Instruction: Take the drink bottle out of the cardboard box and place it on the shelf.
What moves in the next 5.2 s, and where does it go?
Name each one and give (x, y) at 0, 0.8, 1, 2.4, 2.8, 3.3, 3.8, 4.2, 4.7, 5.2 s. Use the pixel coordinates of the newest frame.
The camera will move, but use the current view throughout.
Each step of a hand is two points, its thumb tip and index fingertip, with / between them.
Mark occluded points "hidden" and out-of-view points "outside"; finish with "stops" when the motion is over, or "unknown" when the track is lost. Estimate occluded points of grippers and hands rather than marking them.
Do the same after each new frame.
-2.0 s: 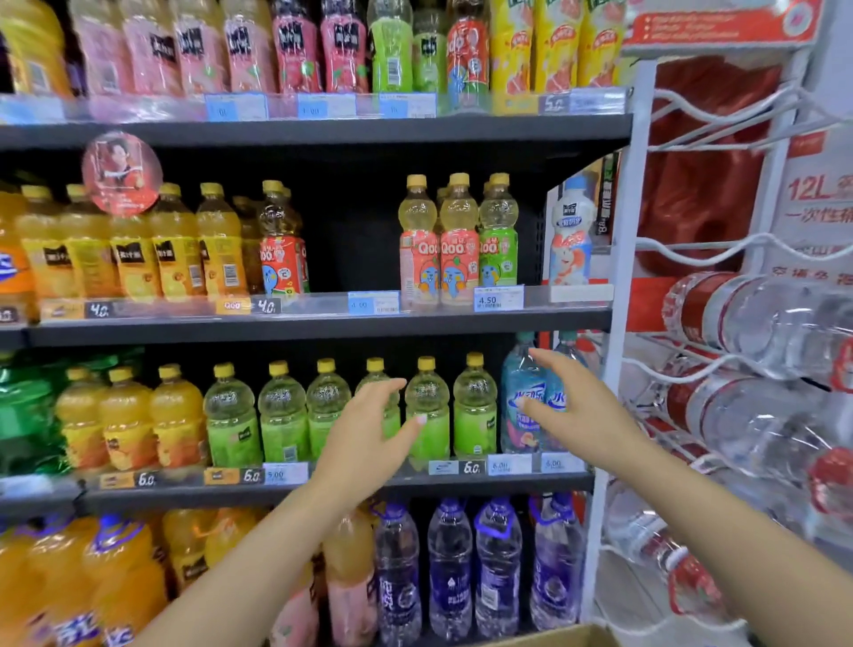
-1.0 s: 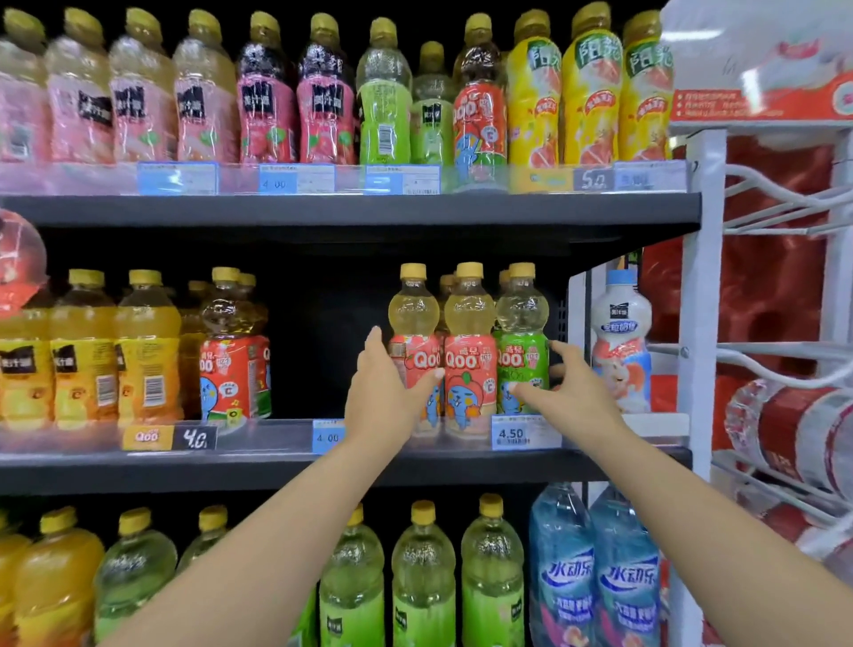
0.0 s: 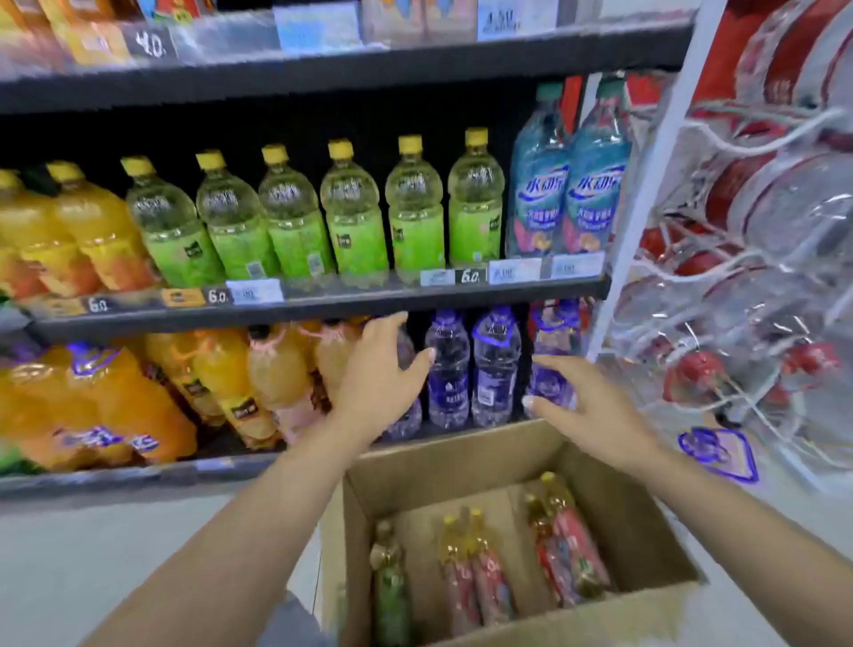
green-label Qoo bottle: (389, 587) (389, 587) (478, 548) (407, 560) (373, 567) (381, 508) (354, 230) (283, 26) outside outside
pink-label Qoo bottle: (488, 568) (488, 568) (488, 568) (488, 568) (416, 573) (450, 545) (512, 186) outside outside outside
left hand: (430, 348)/(403, 313) (442, 599)/(414, 588) (435, 585)/(417, 579) (435, 586)/(399, 578) (426, 584)/(397, 586) (430, 498)/(396, 498) (396, 268)/(334, 233) (308, 36)/(264, 5) outside outside
right hand: (521, 401)/(530, 360) (520, 557)/(529, 541) (518, 544)/(530, 533) (503, 573)/(519, 578) (477, 593)/(492, 583) (480, 532)/(496, 506) (498, 262)/(528, 191) outside outside outside

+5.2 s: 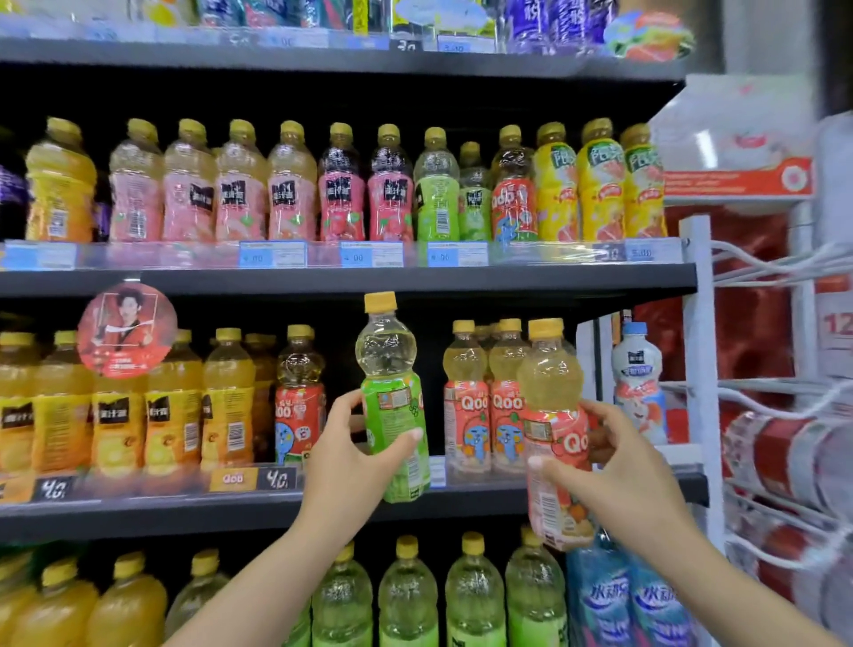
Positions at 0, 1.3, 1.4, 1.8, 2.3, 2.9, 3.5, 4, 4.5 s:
green-label Qoo bottle: (393, 398) (249, 449) (253, 451) (311, 445) (527, 470) (620, 358) (585, 360) (584, 365) (568, 390)
pink-label Qoo bottle: (556, 435) (401, 396) stops
left hand: (417, 430)/(379, 388) (282, 481)/(243, 435) (287, 482)/(248, 441) (344, 476)/(303, 423) (535, 515)/(507, 468) (505, 490)/(478, 471) (499, 505)/(471, 472) (498, 508)/(471, 469) (499, 516)/(473, 471)
right hand: (528, 462)/(568, 396) (372, 412)/(421, 390) (376, 413)/(427, 389) (364, 417)/(389, 387) (517, 486)/(529, 433) (595, 371)/(627, 348) (565, 369)/(600, 343) (562, 379)/(599, 350) (551, 398)/(580, 384)

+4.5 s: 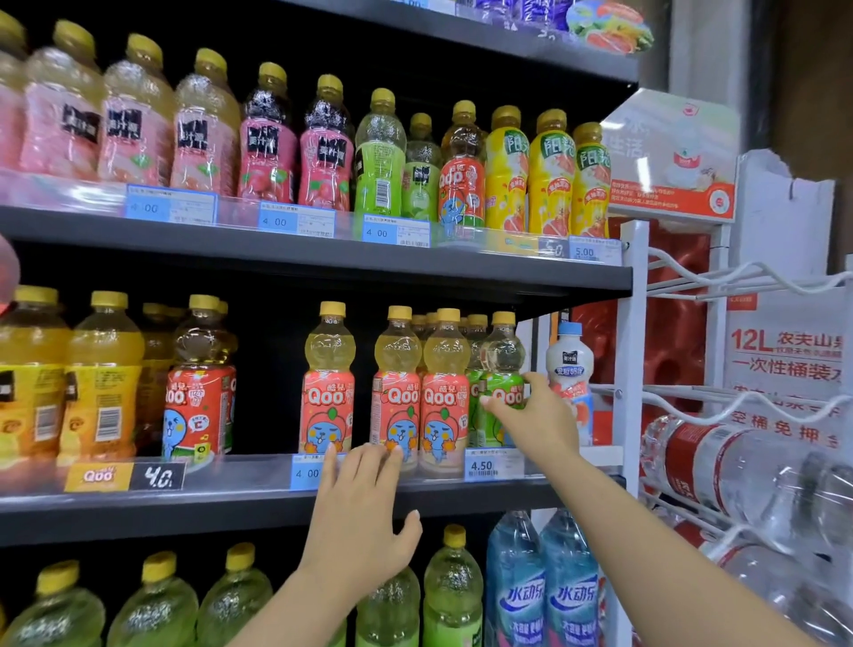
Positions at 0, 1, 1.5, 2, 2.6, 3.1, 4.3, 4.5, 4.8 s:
pink-label Qoo bottle: hidden hidden outside outside outside outside outside outside (395, 585)
pink-label Qoo bottle: hidden hidden outside outside outside outside outside outside (678, 543)
left hand: (418, 519)/(395, 470) (413, 556)/(397, 473) outside outside outside outside outside outside/(423, 644) (425, 609)/(334, 511)
right hand: (484, 394)/(514, 382) (526, 595)/(532, 520) outside outside outside outside outside outside/(701, 610) (619, 580)/(648, 493)

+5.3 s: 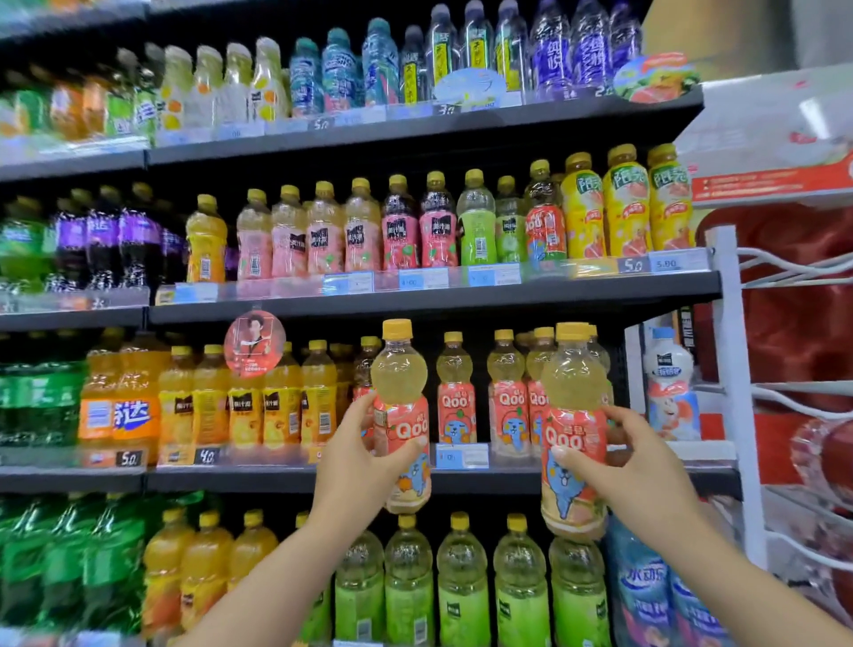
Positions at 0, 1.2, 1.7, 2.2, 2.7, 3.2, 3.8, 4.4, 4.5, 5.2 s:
pink-label Qoo bottle: (401, 416) (340, 454) (337, 459) (391, 374) (418, 380) (422, 395) (444, 389) hidden hidden hidden
pink-label Qoo bottle: (574, 431) (455, 375) (459, 392) stops
left hand: (426, 437)/(376, 384) (362, 477)/(325, 429) (359, 480)/(321, 434) (413, 393)/(376, 359) (437, 395)/(408, 372) (437, 405)/(412, 386) (446, 414)/(442, 409) (450, 409)/(457, 422) (450, 401)/(454, 407) (472, 420)/(456, 409)
right hand: (555, 451)/(588, 402) (445, 391)/(475, 363) (446, 410)/(473, 398) (527, 405)/(549, 366) (531, 418)/(561, 377) (524, 430)/(555, 383) (523, 440)/(552, 389) (525, 447)/(551, 392) (526, 449)/(551, 393) (533, 448)/(554, 398)

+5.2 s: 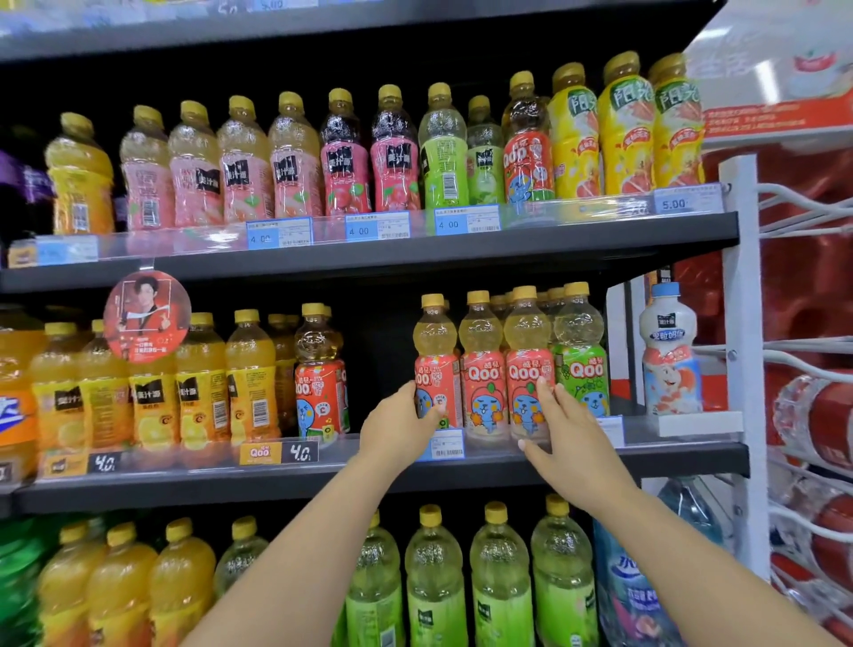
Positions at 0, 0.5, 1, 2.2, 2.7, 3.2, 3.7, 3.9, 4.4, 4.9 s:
red-label Qoo bottle with amber drink: hidden hidden outside outside outside outside outside outside (159, 531) (97, 510)
red-label Qoo bottle with amber drink: hidden hidden outside outside outside outside outside (642, 646) (455, 421) (362, 347)
left hand: (444, 402)/(424, 388) (481, 566)/(459, 514) outside outside outside outside outside outside (275, 540)/(217, 473) (226, 535)/(168, 472)
right hand: (519, 433)/(543, 371) (611, 620)/(605, 541) outside outside outside outside outside outside/(644, 616) (433, 464)/(475, 409) (349, 366)/(382, 332)

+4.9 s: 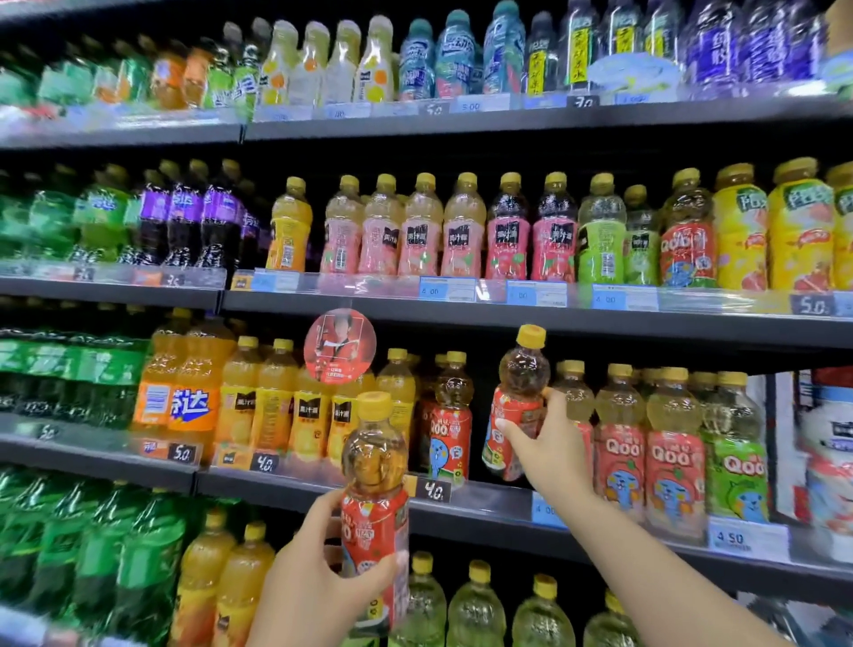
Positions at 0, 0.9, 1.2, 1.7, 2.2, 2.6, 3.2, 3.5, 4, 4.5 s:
red-label Qoo bottle with amber drink: (375, 514) (359, 538) (365, 543) (383, 527) (506, 418) (506, 393) (488, 425) (486, 424) (478, 416) (478, 416)
red-label Qoo bottle with amber drink: (516, 403) (489, 418) (490, 418) (490, 418) hidden hidden hidden hidden hidden hidden
left hand: (412, 558)/(361, 487) (395, 577)/(349, 510) (402, 582)/(353, 515) (426, 567)/(380, 501) (535, 467)/(500, 409) (496, 448)/(463, 406) (475, 457)/(445, 417) (478, 479)/(448, 440) (488, 571)/(463, 527) outside
right hand: (500, 418)/(529, 390) (483, 430)/(512, 403) (484, 440)/(513, 405) (483, 415)/(487, 400) (504, 442)/(524, 399) (501, 411)/(525, 376) (489, 430)/(507, 406) (491, 438)/(518, 408) outside/(655, 612) outside

